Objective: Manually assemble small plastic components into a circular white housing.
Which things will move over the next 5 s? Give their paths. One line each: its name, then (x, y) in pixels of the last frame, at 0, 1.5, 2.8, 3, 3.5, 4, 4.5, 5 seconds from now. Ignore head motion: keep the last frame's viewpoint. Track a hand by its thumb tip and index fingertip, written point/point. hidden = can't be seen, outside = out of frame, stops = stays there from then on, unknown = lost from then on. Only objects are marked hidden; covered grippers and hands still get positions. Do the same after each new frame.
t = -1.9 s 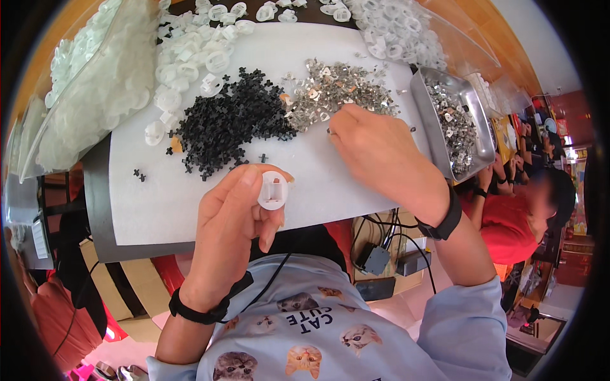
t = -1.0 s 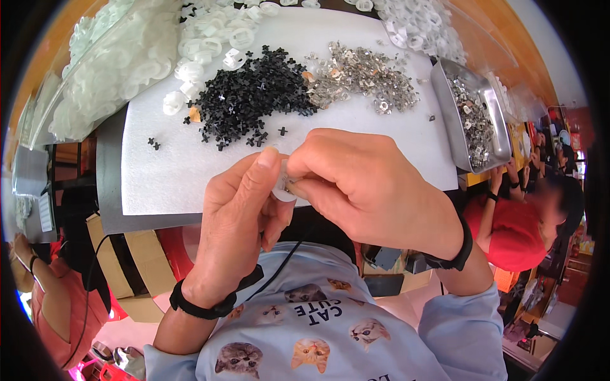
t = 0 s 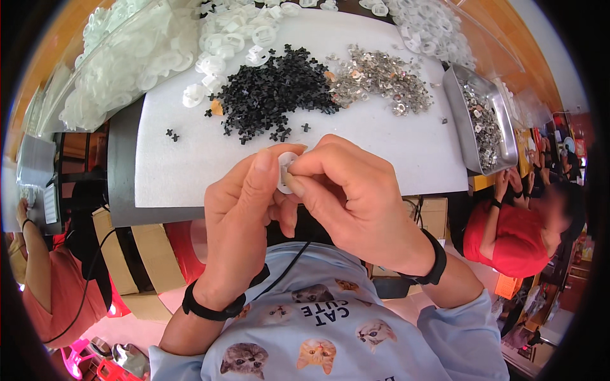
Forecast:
round white plastic housing: (287, 172) (247, 175) (253, 190) (256, 190) (262, 188) (269, 186) (272, 185) (265, 193)
small silver metal clip: (286, 173) (243, 178) (250, 192) (253, 191) (261, 189) (267, 187) (272, 186) (264, 194)
black cross-shaped plastic piece: (306, 128) (309, 126) (313, 135) (313, 135) (332, 137) (317, 144) (298, 153) hidden
left hand: (263, 152)/(301, 153) (219, 159)/(259, 157) (223, 160)/(269, 180) unknown
right hand: (301, 180)/(299, 180) (324, 133)/(323, 126) (333, 124)/(335, 120) (333, 124)/(320, 118) (337, 136)/(343, 128) (339, 139)/(334, 132) (300, 145)/(300, 155) (259, 178)/(268, 173)

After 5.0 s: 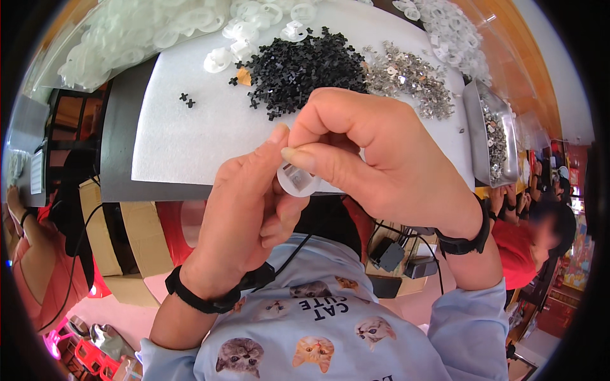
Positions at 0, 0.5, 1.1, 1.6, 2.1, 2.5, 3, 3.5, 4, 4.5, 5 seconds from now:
round white plastic housing: (298, 176) (290, 186) (289, 178) (284, 174) (289, 178) (293, 184) (289, 178) (283, 178) (281, 180) (275, 177) (284, 188)
small silver metal clip: (297, 177) (293, 179) (288, 181) (285, 178) (289, 180) (292, 186) (290, 180) (284, 181) (281, 182) (275, 180) (284, 190)
black cross-shaped plastic piece: hidden hidden (280, 170) (280, 166) (279, 169) (279, 168) (279, 167) (270, 170) (268, 175) (274, 174) (280, 173)
left hand: (274, 126)/(300, 175) (264, 132)/(291, 181) (265, 130)/(288, 178) (260, 127)/(287, 174) (263, 132)/(292, 175) (272, 149)/(300, 182) (265, 146)/(299, 176) (264, 147)/(307, 179) (259, 147)/(284, 180) (256, 144)/(274, 184) (265, 145)/(289, 184)
right hand: (298, 158)/(308, 155) (292, 179)/(300, 167) (296, 173)/(297, 160) (298, 170)/(294, 158) (301, 166)/(301, 158) (320, 177)/(305, 167) (296, 157)/(299, 152) (290, 168)/(294, 166) (286, 177)/(281, 173) (283, 171)/(281, 164) (292, 175)/(286, 167)

